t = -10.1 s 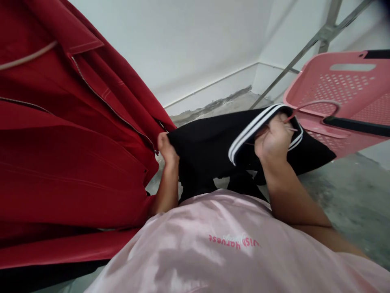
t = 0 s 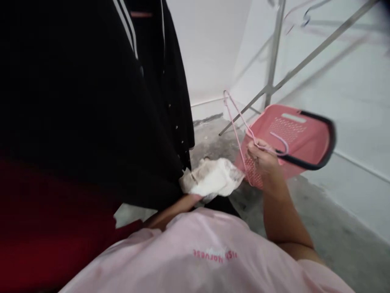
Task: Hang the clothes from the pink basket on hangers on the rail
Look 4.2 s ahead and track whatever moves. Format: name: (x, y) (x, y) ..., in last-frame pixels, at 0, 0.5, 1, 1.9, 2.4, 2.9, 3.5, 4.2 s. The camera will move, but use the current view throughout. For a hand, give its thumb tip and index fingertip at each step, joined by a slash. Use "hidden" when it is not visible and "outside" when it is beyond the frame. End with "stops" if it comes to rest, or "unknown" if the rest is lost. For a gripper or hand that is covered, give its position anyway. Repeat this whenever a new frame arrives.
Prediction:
white lace top: hidden (202, 178) (214, 178) (212, 180) (196, 167) (208, 170) (209, 170) (198, 182)
light pink hanger: (250, 137) (209, 164) (218, 163) (240, 161) (214, 166) (222, 168) (236, 158) (225, 151)
right hand: (248, 147)/(250, 148) (211, 186)/(210, 177) unknown

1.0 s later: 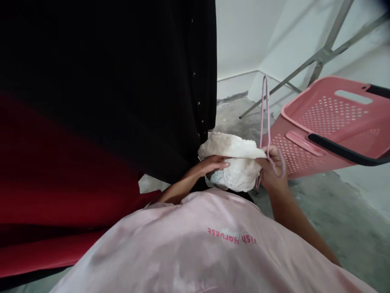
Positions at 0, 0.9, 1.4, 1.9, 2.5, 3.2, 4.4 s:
white lace top: (233, 160) (230, 163) (215, 148) (227, 152) (228, 152) (217, 163) (224, 158)
light pink hanger: (240, 146) (269, 145) (234, 149) (243, 151) (263, 142) (252, 132) (253, 158)
left hand: (230, 166)/(230, 164) (230, 159)/(229, 155) unknown

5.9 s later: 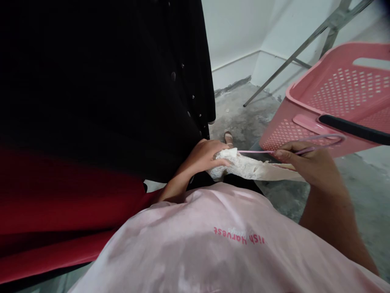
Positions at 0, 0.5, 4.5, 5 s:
white lace top: (247, 166) (237, 155) outside outside
light pink hanger: (271, 151) (251, 121) hidden hidden
pink hanger: hidden hidden outside (317, 152)
left hand: (231, 162)/(232, 153) (191, 118)/(194, 121) (232, 174)/(230, 175) (251, 173)/(255, 151)
right hand: (274, 152)/(276, 155) (306, 166)/(297, 152) outside outside/(386, 200)

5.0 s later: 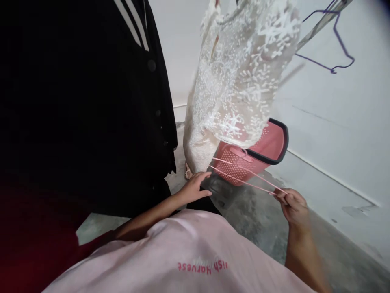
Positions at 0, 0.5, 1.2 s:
pink hanger: (247, 169) (226, 182) (212, 196)
left hand: (210, 192)/(211, 172) (199, 171)/(189, 177) (199, 176)/(203, 176)
right hand: (289, 195)/(281, 196) (267, 201)/(263, 203) (266, 160)/(267, 153)

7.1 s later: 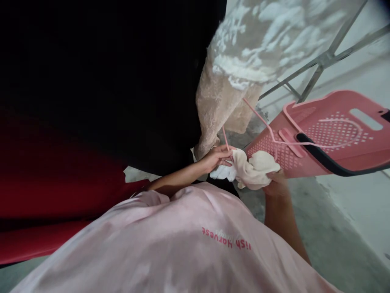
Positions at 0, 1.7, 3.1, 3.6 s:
pink hanger: (271, 140) (281, 198) (288, 176) (320, 190)
plain cream garment: (251, 169) (240, 154) (230, 164) (247, 157)
left hand: (234, 153)/(235, 152) (230, 134)/(244, 130) (228, 149)/(231, 151) unknown
right hand: (266, 165)/(251, 154) (237, 169)/(245, 152) (247, 162)/(247, 160) (288, 159)/(292, 159)

